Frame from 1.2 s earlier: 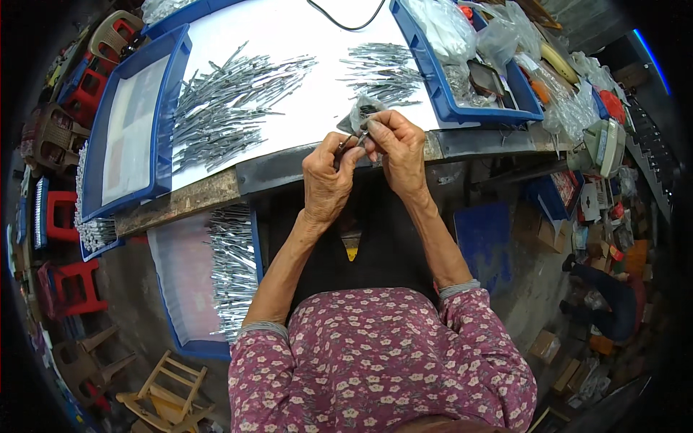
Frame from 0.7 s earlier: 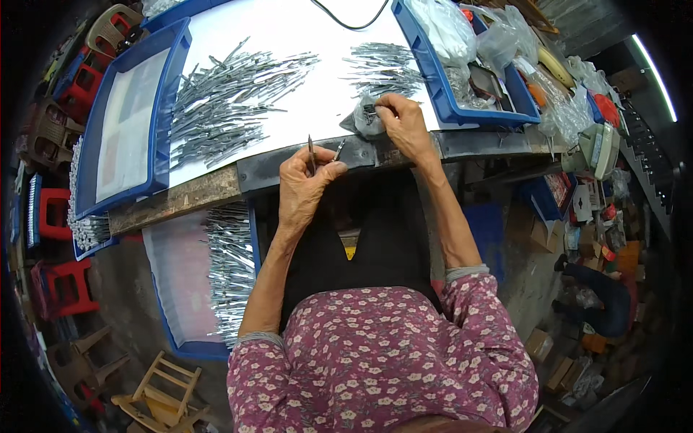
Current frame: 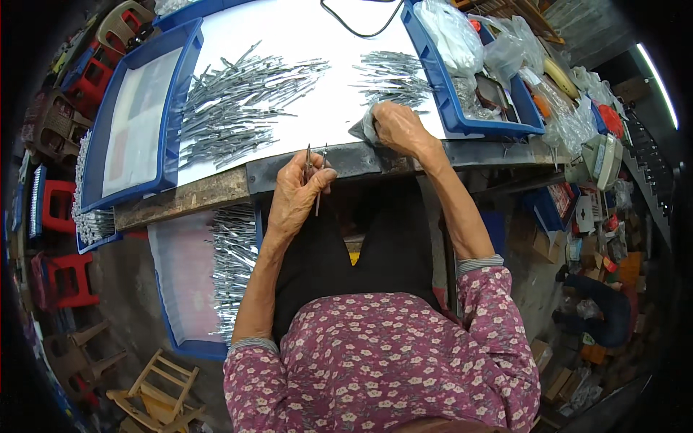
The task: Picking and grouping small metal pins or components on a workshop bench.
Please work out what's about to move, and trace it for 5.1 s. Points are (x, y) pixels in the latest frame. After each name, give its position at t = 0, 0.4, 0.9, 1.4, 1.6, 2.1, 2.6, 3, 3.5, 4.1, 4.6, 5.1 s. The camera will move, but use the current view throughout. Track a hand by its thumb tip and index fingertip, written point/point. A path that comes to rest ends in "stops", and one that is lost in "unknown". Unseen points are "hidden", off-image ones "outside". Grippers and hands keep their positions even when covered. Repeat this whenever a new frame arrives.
pair of slim metal pins: (317, 169) (326, 133) hidden hidden hidden hidden hidden hidden hidden hidden hidden hidden
slim metal pin: hidden hidden hidden hidden hidden hidden hidden hidden (337, 98) (361, 138) (376, 153) (373, 157)
left hand: (334, 170)/(327, 170) (338, 130)/(338, 141) (383, 56)/(387, 52) (399, 65)/(408, 56) (360, 70)/(367, 57) (316, 90)/(311, 76) (323, 109)/(320, 99) (322, 106)/(323, 104) (331, 99)/(330, 98) (361, 145)/(365, 143) (367, 163)/(374, 162) (363, 167)/(370, 167)
right hand: (383, 122)/(387, 121) (379, 119)/(381, 118) (383, 117)/(382, 120) (387, 120)/(385, 121) (392, 116)/(388, 117) (397, 116)/(394, 116) (396, 120)/(399, 116) (391, 127)/(393, 120) (387, 131)/(386, 118) (388, 127)/(382, 125) (395, 130)/(387, 129) (389, 135)/(381, 138)

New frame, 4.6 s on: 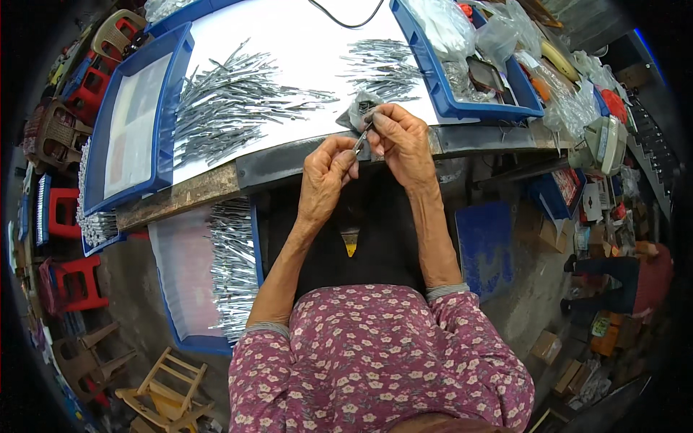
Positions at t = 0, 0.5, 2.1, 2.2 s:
slim metal pin: (361, 141) (358, 145) (322, 151) (322, 145)
left hand: (353, 152)/(360, 151) (348, 156)/(357, 156) (324, 158)/(327, 156) (320, 156)/(321, 155)
right hand: (379, 117)/(371, 116) (373, 122)/(365, 126) (373, 104)/(378, 105) (373, 104)/(380, 106)

